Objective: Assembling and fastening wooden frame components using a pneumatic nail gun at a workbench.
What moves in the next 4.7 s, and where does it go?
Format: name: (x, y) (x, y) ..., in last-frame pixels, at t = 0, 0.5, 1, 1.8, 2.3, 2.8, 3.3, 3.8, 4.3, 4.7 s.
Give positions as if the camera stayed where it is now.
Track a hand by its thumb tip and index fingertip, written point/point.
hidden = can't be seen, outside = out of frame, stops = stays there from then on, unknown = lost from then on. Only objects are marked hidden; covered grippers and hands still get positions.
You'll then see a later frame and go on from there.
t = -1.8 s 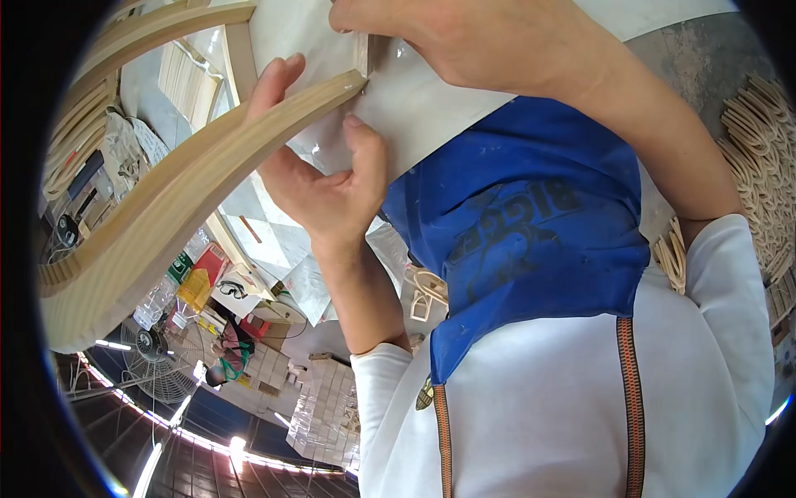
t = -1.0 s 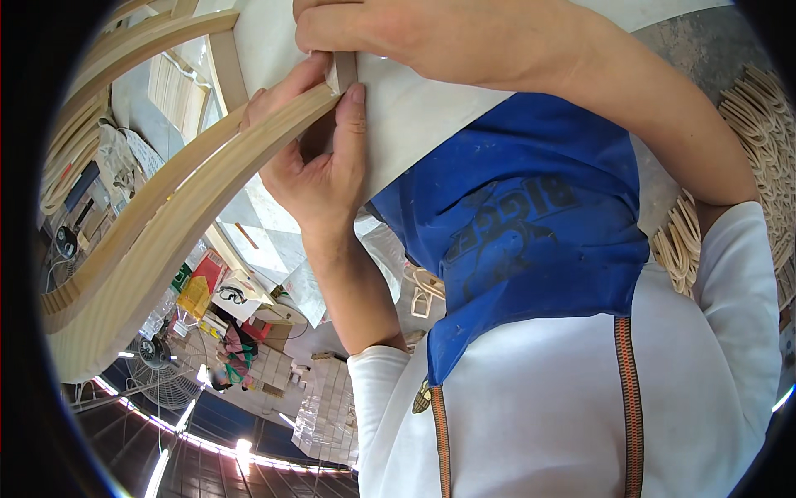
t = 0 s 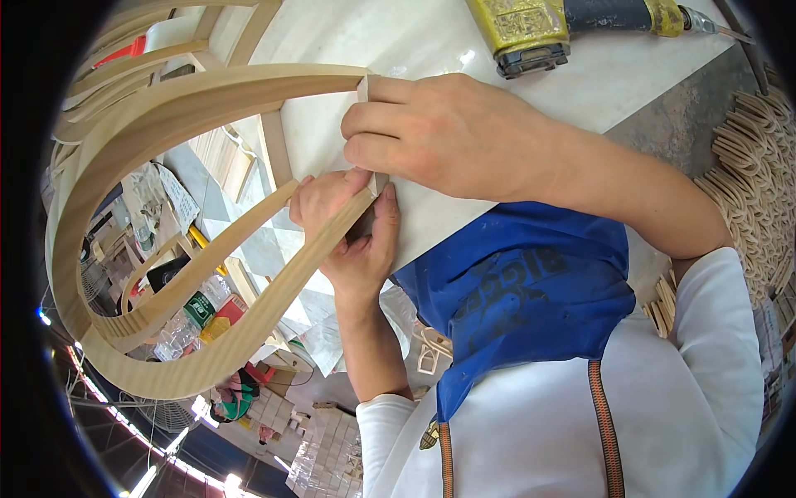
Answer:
arched wooden frame with base rails: (205, 224) (212, 245) (226, 274) (230, 279) (229, 274) (225, 279) (209, 237) (214, 220) (222, 237) (222, 246)
short wooden slat: (371, 131) (376, 143) (377, 164) (377, 167) (376, 165) (372, 144) (373, 129) (378, 121) (375, 132) (373, 134)
yellow pneumatic nail gun: (560, 25) (560, 25) hidden hidden hidden hidden (587, 58) (516, 179) (504, 188) (502, 191)
left hand: (386, 194)/(370, 175) (389, 193)/(369, 167) (386, 191)/(364, 164) (387, 188)/(364, 166) (386, 188)/(367, 164) (386, 187)/(367, 162) (389, 182)/(374, 155) (388, 181)/(376, 154) (385, 184)/(372, 155) (384, 183)/(370, 152)
right hand: (388, 154)/(382, 146) (380, 152)/(369, 140) (374, 142)/(374, 138) (375, 139)/(376, 139) (378, 146)/(373, 146) (544, 112)/(524, 86) (664, 75)/(645, 37) (499, 201)/(482, 206) (490, 208)/(467, 210) (493, 207)/(467, 208)

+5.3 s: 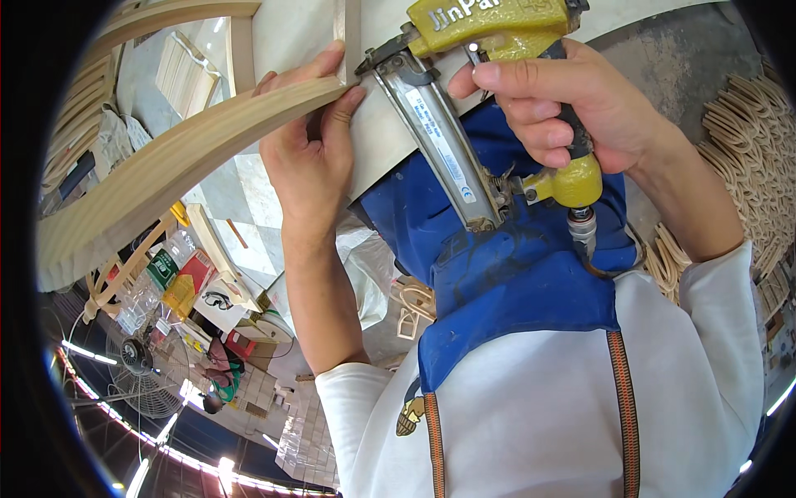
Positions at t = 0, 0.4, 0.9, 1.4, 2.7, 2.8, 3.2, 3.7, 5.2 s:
arched wooden frame with base rails: (168, 168) (167, 166) (172, 163) (176, 164) (155, 137) (156, 130) (162, 115) (162, 122) (162, 111)
short wooden slat: (347, 35) (347, 36) (348, 38) (348, 38) (345, 53) stops
yellow pneumatic nail gun: (491, 81) (491, 81) hidden hidden (527, 28) (529, 26) (518, 18) (512, 23) (518, 29)
left hand: (355, 89)/(341, 50) (357, 89)/(346, 61) (358, 90)/(347, 62) (357, 88)/(344, 61) (320, 28)/outside (337, 17)/outside (334, 17)/outside (331, 17)/outside (340, 12)/outside

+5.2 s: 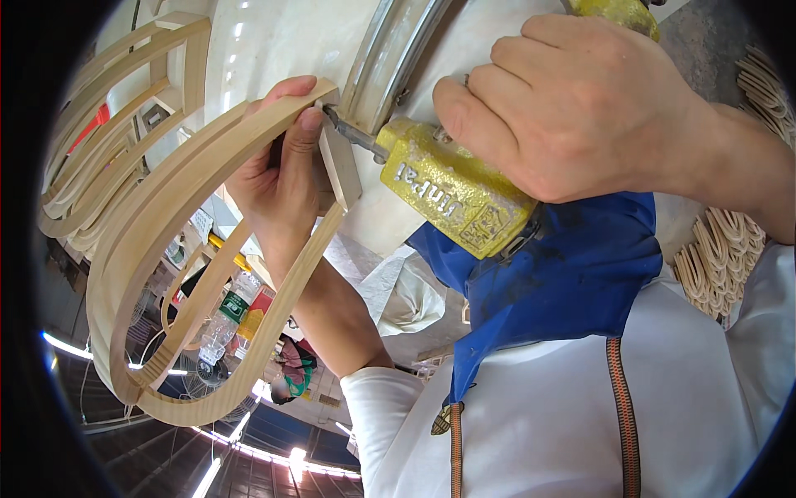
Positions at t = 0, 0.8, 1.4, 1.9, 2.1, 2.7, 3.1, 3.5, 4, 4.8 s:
arched wooden frame with base rails: (205, 243) (203, 248) (214, 218) (244, 203) (223, 198) (201, 232) (201, 232) (201, 232) (211, 256) (231, 279)
short wooden slat: (340, 152) (339, 144) (350, 133) (342, 174) (318, 175) hidden hidden hidden hidden hidden
yellow pneumatic nail gun: (473, 137) (463, 12) outside outside outside outside outside outside hidden hidden
short wooden slat: hidden hidden hidden hidden hidden (259, 243) (371, 273) (417, 208) (361, 143) (363, 141)
left hand: (318, 111)/(305, 84) (302, 127)/(287, 87) (298, 284)/(312, 288) (292, 223)/(260, 224) (249, 187)/(224, 185) (268, 248)/(253, 244) (372, 273)/(352, 260) (373, 203)/(305, 207) (379, 155)/(326, 130) (383, 159)/(344, 148)
right hand: (485, 82)/(498, 78) outside (344, 133)/(268, 109) (365, 135)/(336, 118) (374, 154)/(346, 139) (392, 192)/(347, 182) (407, 265)/(357, 262) (459, 186)/(406, 202) (374, 136)/(368, 127) (374, 134)/(375, 123)

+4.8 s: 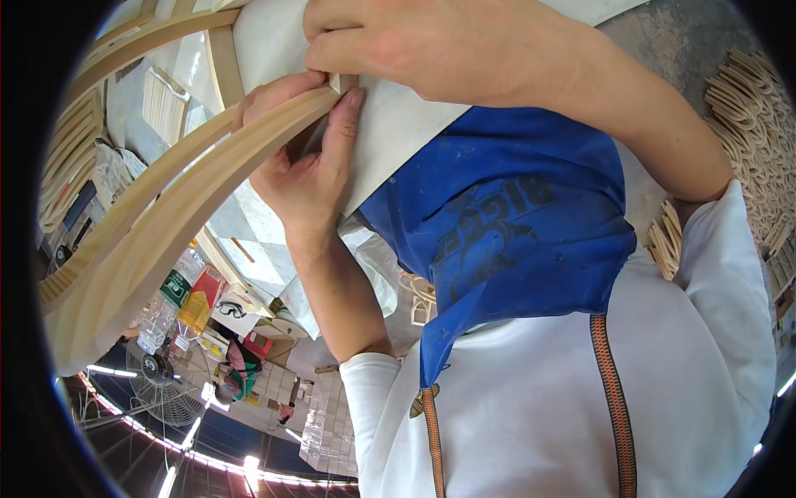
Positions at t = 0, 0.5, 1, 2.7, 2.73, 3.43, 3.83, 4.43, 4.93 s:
arched wooden frame with base rails: (168, 212) (160, 220) (164, 223) (155, 205) (155, 213) (159, 182) (166, 191) (163, 197) (162, 197)
yellow pneumatic nail gun: hidden hidden hidden hidden hidden (526, 86) (499, 89) (492, 84) (492, 85)
short wooden slat: (342, 72) (337, 34) (335, 30) (335, 33) (333, 38) (344, 27) (340, 35) (335, 38) (338, 42)
left hand: (356, 101)/(320, 79) (358, 100)/(340, 89) (360, 99)/(343, 84) (353, 97)/(334, 67) stops
right hand: (355, 65)/(358, 55) (349, 53)/(347, 46) (344, 51)/(330, 45) outside outside (490, 64)/(466, 88) (473, 64)/(438, 92) (474, 63)/(446, 94) (484, 74)/(446, 97)

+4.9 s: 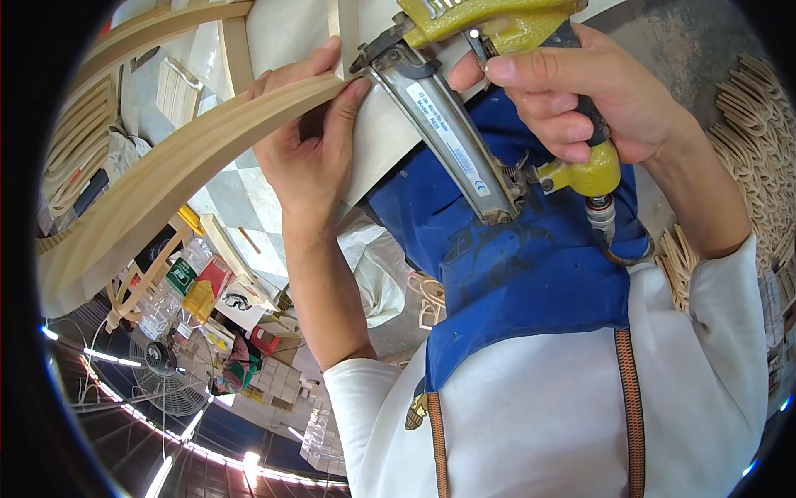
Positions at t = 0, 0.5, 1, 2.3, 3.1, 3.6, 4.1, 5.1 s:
arched wooden frame with base rails: (168, 174) (155, 176) (139, 99) (161, 84) (159, 81) (158, 80) (150, 84) (148, 114)
yellow pneumatic nail gun: (491, 68) (491, 63) (591, 13) (495, 33) (493, 27) (493, 27) (490, 29) outside
left hand: (363, 83)/(343, 54) (360, 85)/(339, 50) (273, 70)/(241, 21) (326, 2)/outside unknown
right hand: (484, 58)/(449, 85) (473, 57)/(445, 87) outside outside outside outside outside unknown

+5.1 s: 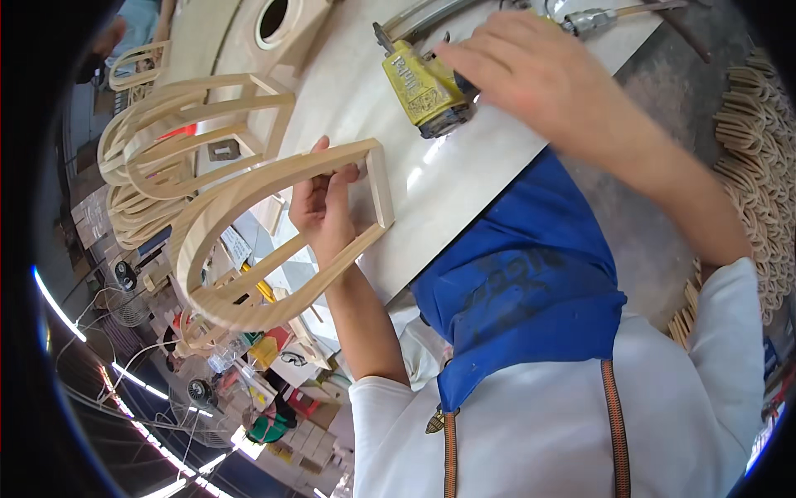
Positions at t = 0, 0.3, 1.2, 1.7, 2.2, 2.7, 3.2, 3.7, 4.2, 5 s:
arched wooden frame with base rails: (267, 230) (268, 222) (236, 360) (254, 414) (223, 305) (223, 173) (210, 206) (210, 206) (210, 206) hidden
yellow pneumatic nail gun: (448, 72) (455, 56) stops
arched wooden frame without base rails: hidden hidden outside outside outside outside hidden (242, 258) (296, 179) (269, 205)
short wooden slat: hidden hidden hidden hidden hidden hidden hidden hidden (277, 252) (447, 238)
left hand: (344, 173)/(331, 144) (324, 210)/(315, 182) (367, 261)/(353, 251) (328, 375)/(312, 358) (339, 210)/(333, 203) (320, 130)/(320, 134) (360, 163)/(345, 143) (282, 209)/(273, 200) (288, 261)/(272, 257) (403, 249)/(360, 239)
right hand: (487, 85)/(452, 62) (502, 205)/(484, 184) (498, 204)/(476, 183) (383, 231)/(370, 224) (451, 174)/(432, 152) outside outside (407, 258)/(380, 251) (393, 235)/(371, 223) (468, 229)/(438, 228)

